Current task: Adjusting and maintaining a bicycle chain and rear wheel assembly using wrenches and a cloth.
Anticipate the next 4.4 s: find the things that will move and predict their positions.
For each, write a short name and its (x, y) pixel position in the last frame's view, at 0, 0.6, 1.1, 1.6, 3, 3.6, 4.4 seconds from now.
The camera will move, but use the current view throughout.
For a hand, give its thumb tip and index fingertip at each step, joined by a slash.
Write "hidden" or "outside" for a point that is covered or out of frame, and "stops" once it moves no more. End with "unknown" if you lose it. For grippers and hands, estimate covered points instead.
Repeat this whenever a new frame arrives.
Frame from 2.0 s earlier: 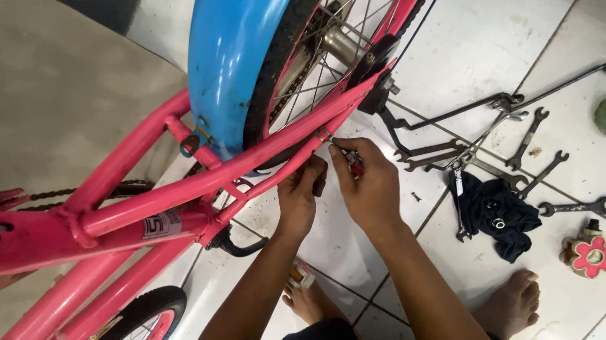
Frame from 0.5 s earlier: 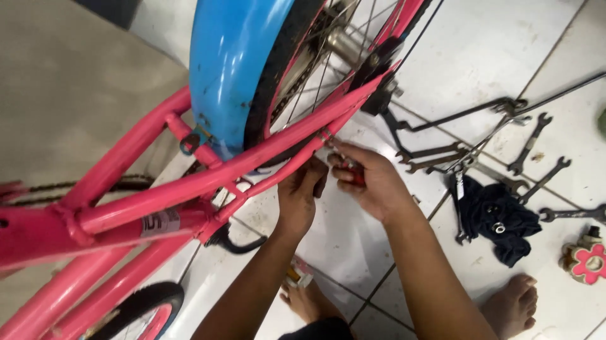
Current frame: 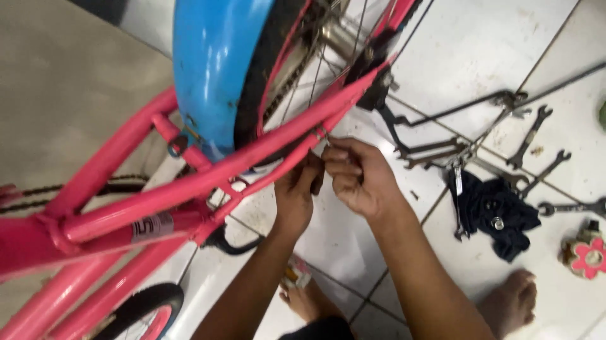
red-handled screwdriver: (339, 154) (353, 159) (353, 160) (344, 165) (347, 153) (388, 171) (434, 192)
rusty open-end wrench: (436, 157) (436, 157) (436, 157) (436, 157) (436, 157) (436, 157) (461, 152)
left hand: (319, 164)/(318, 181) (319, 164)/(321, 180) (321, 164)/(322, 181) (321, 162)/(321, 178) (322, 168)/(326, 175) (384, 218)/(388, 189) (387, 211)/(381, 190)
right hand: (338, 141)/(346, 149) (334, 151)/(336, 142) (333, 151)/(331, 145) (335, 146)/(330, 144) (330, 148)/(332, 145) (463, 184)/(466, 163) (418, 174)/(432, 150)

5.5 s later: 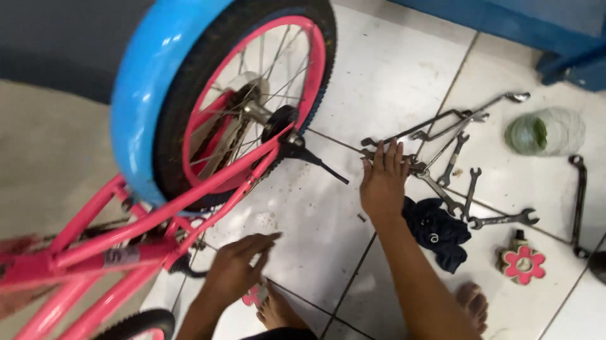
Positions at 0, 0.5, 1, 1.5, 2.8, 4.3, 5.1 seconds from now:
pink child's bicycle with blue fenders: (156, 217) (156, 217) (136, 206) (140, 217) (158, 227) (158, 247) (227, 166)
long silver ring wrench: (473, 113) (456, 103) stops
wide steel open-end wrench: (438, 190) (424, 177) stops
left hand: (267, 252)/(280, 236) outside (35, 327)/outside (41, 323)/outside (96, 314)/(40, 297) (15, 332)/outside (266, 230)/(267, 217)
right hand: (364, 162)/(382, 144) (180, 219)/(175, 173) (239, 182)/(249, 148) (270, 163)/(276, 147) (267, 139)/(275, 143) (269, 153)/(275, 155) (262, 152)/(267, 142)

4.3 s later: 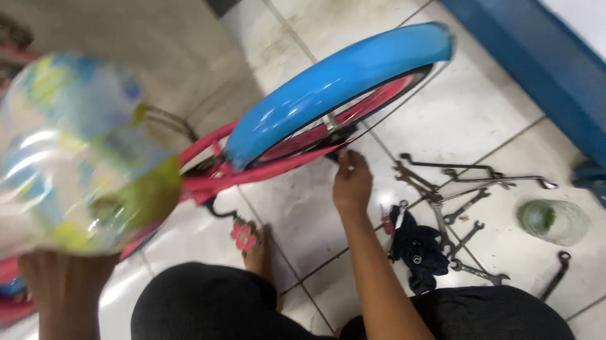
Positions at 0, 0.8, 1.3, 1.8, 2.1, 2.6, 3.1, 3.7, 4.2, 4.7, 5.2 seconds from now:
pink child's bicycle with blue fenders: (213, 181) (298, 146) stops
red-handled screwdriver: (387, 224) hidden hidden (392, 221) (405, 213) (404, 217) (409, 217) (432, 197) (414, 198) stops
dark cloth: (419, 248) (419, 248) (419, 248) (419, 249) (434, 238) (453, 227) (458, 220) stops
small shiny combination wrench: (399, 221) (399, 221) (399, 221) (388, 217) (402, 208) (419, 194) (426, 190) stops
steel open-end wrench with pale band: (467, 206) (467, 206) (467, 206) (467, 206) (467, 206) (494, 204) (496, 209) stops
wide steel open-end wrench: (440, 224) (440, 224) (440, 224) (440, 224) (447, 218) (467, 206) (482, 205) stops
left hand: (88, 199)/(33, 182) (317, 218)/(318, 206) (354, 226)/(360, 217) (383, 210)/(383, 206) (411, 200)/(411, 194) (428, 191)/(429, 186) (420, 225)/(417, 209) (437, 211)/(441, 189) (414, 223)/(427, 210) (414, 216)/(430, 208) (430, 260)/(448, 259)
right hand: (343, 154)/(342, 155) (350, 155)/(353, 147) (382, 219)/(388, 207) (399, 229)/(406, 215) (415, 218)/(422, 203) (435, 206)/(440, 196) (431, 226)/(442, 214) (461, 222)/(460, 213) (479, 219)/(478, 210) (453, 227)/(455, 214) (482, 283)/(489, 282)

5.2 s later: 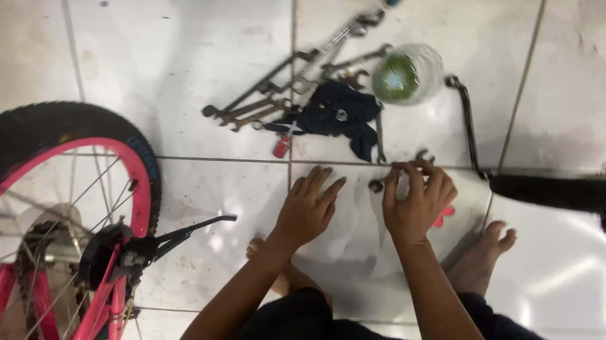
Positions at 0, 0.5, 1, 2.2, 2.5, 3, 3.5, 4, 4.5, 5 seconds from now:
pink child's bicycle with blue fenders: (85, 283) (85, 283) (85, 283) (85, 283) (85, 283) (85, 283) (85, 283) outside outside outside
pink flower-shaped pedal: (439, 213) (348, 190) (211, 187) (199, 189) stops
left hand: (334, 197)/(346, 178) (319, 192)/(331, 177) (215, 207)/(197, 183) (187, 299)/(182, 275) outside outside outside outside outside outside
right hand: (397, 168)/(398, 164) (337, 187)/(343, 173) (210, 188)/(194, 179) (196, 294)/(130, 270) outside outside outside outside (148, 269)/(147, 250) (134, 276)/(130, 262)

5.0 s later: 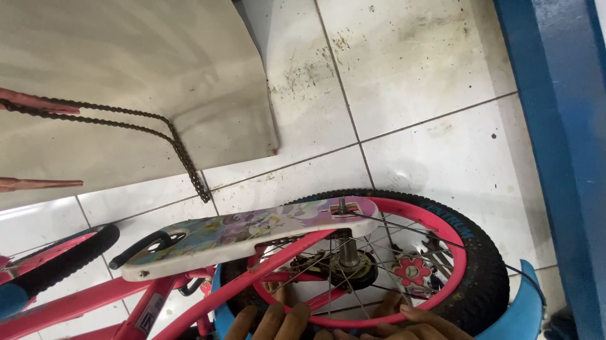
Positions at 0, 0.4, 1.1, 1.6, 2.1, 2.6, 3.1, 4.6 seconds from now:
pink child's bicycle with blue fenders: (232, 288) (234, 281) (204, 288) (209, 292) (197, 300) (148, 339) (151, 328) (151, 328)
left hand: (312, 310)/(315, 301) outside/(321, 325) (300, 286)/(288, 235) (304, 268)/(296, 225) (290, 278)/(294, 239) outside outside (361, 311)/(373, 278)
right hand: (397, 339)/(392, 317) outside/(346, 322) (384, 316)/(384, 255) (403, 309)/(387, 248) (395, 335)/(387, 281) outside outside (374, 322)/(387, 312)

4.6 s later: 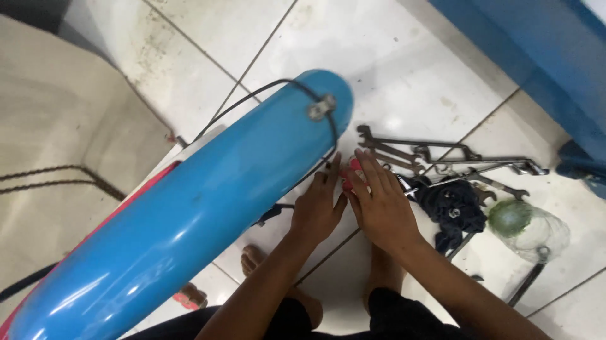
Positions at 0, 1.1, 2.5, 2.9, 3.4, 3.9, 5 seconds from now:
pink flower-shaped pedal: (353, 175) (335, 172) (349, 166) (347, 162) (339, 161) (329, 162) (329, 162)
dark offset ring wrench: (417, 144) (417, 144) (417, 144) (416, 143) (395, 147) (341, 199) (374, 165)
small shiny combination wrench: (405, 186) (405, 186) (389, 179) (389, 179) (389, 178) (390, 178) hidden
left hand: (344, 193)/(336, 155) (333, 189)/(332, 164) (347, 194)/(364, 169) (344, 192)/(359, 165) (341, 194)/(355, 164) (314, 243)/(331, 222) (213, 225)/(216, 213)
right hand: (346, 188)/(348, 169) (336, 187)/(337, 165) (380, 199)/(380, 182) (380, 163)/(381, 144) (385, 148)/(381, 138) (324, 207)/(310, 202) (323, 199)/(303, 179)

